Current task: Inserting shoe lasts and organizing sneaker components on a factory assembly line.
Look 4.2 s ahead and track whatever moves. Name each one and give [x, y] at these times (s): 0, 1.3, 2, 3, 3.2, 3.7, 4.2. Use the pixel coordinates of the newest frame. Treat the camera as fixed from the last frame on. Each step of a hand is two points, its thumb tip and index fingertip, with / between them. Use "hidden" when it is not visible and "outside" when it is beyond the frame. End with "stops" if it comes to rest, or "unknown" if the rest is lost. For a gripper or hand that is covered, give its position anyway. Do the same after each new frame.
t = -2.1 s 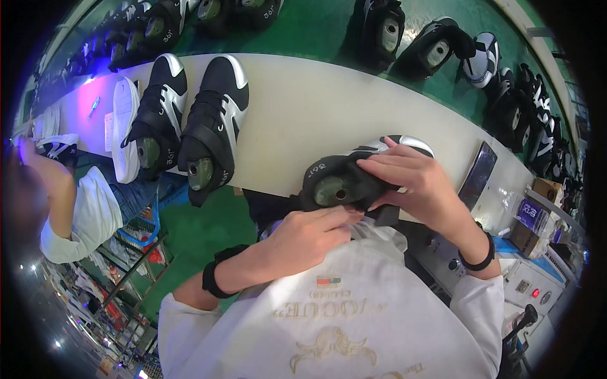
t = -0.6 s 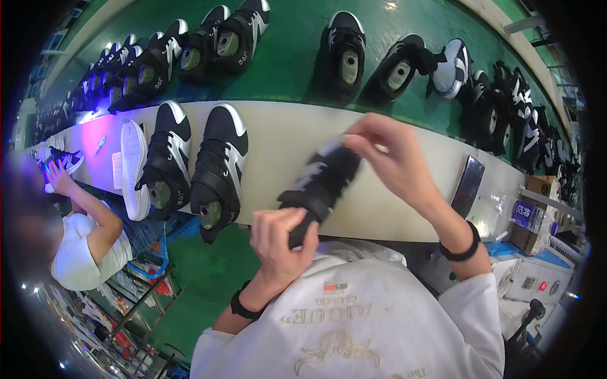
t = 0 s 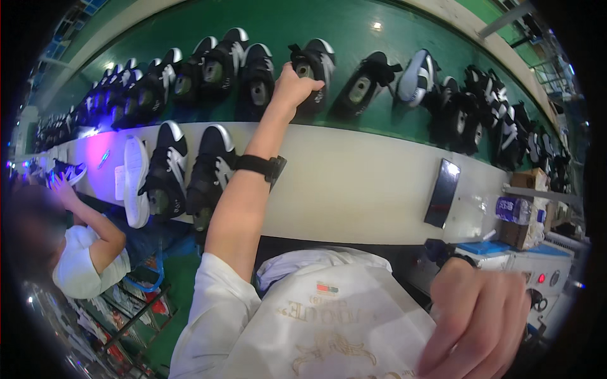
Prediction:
black and silver sneaker: [314, 72] [334, 186] [301, 140] [288, 66] stops
black and silver sneaker: [365, 85] [365, 85] [365, 85] [352, 191] [345, 197] [357, 184] [344, 193]
left hand: [322, 88]/[296, 67] [323, 226]/[312, 200] [300, 174]/[280, 155] [328, 213]/[329, 186] [315, 187]/[315, 184] [346, 222]/[334, 176] [314, 177]/[304, 183]
right hand: [420, 361]/[413, 362] [333, 228]/[336, 217] [324, 205]/[323, 184] [340, 235]/[342, 183] [345, 232]/[342, 192] [344, 195]/[332, 205] [342, 216]/[339, 186]

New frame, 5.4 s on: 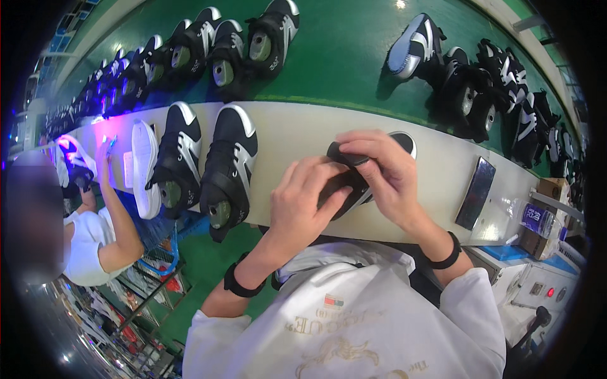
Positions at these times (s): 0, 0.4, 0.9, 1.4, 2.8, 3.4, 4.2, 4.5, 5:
black and silver sneaker: [365, 175] [366, 170] [315, 22] [281, 35] stops
black and silver sneaker: [414, 48] [414, 48] [414, 41] [401, 106] [356, 207] [349, 209] [354, 206] [357, 208] [366, 188]
left hand: [345, 188]/[339, 168] [327, 161]/[310, 142] [325, 50]/[312, 28] [364, 190]/[325, 139] [346, 215]/[354, 180] [346, 260]/[347, 256] [361, 223]/[367, 214] [365, 226]/[366, 220] [356, 229]/[361, 224]
right hand: [354, 159]/[347, 149] [337, 180]/[342, 174] [405, 82]/[387, 56] [436, 52]/[423, 50] [381, 237]/[362, 187] [382, 230]/[352, 197] [409, 241]/[401, 226] [355, 189]/[362, 181] [381, 142]/[386, 134]

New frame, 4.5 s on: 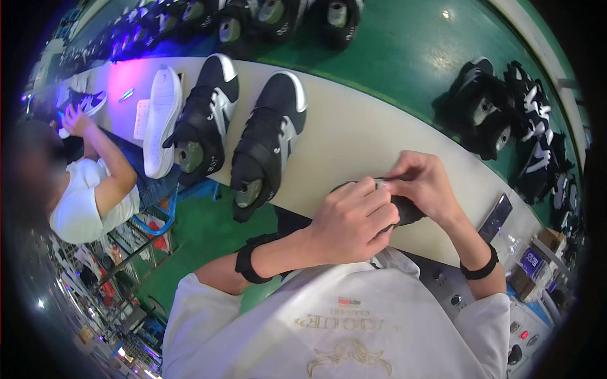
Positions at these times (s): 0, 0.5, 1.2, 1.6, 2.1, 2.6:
black and silver sneaker: [384, 204] [393, 186] [383, 32] stops
black and silver sneaker: [467, 95] [467, 95] [457, 83] [387, 196] [397, 195] [388, 186]
left hand: [382, 224]/[387, 218] [373, 225]/[381, 221] [381, 212]/[389, 190] [378, 209]/[385, 178] [383, 239]/[384, 182] [360, 206]/[372, 172]
right hand: [380, 185]/[389, 179] [415, 146]/[421, 139] [458, 92]/[464, 90] [379, 246]/[411, 199] [390, 238]/[384, 212] [390, 228]/[387, 199]

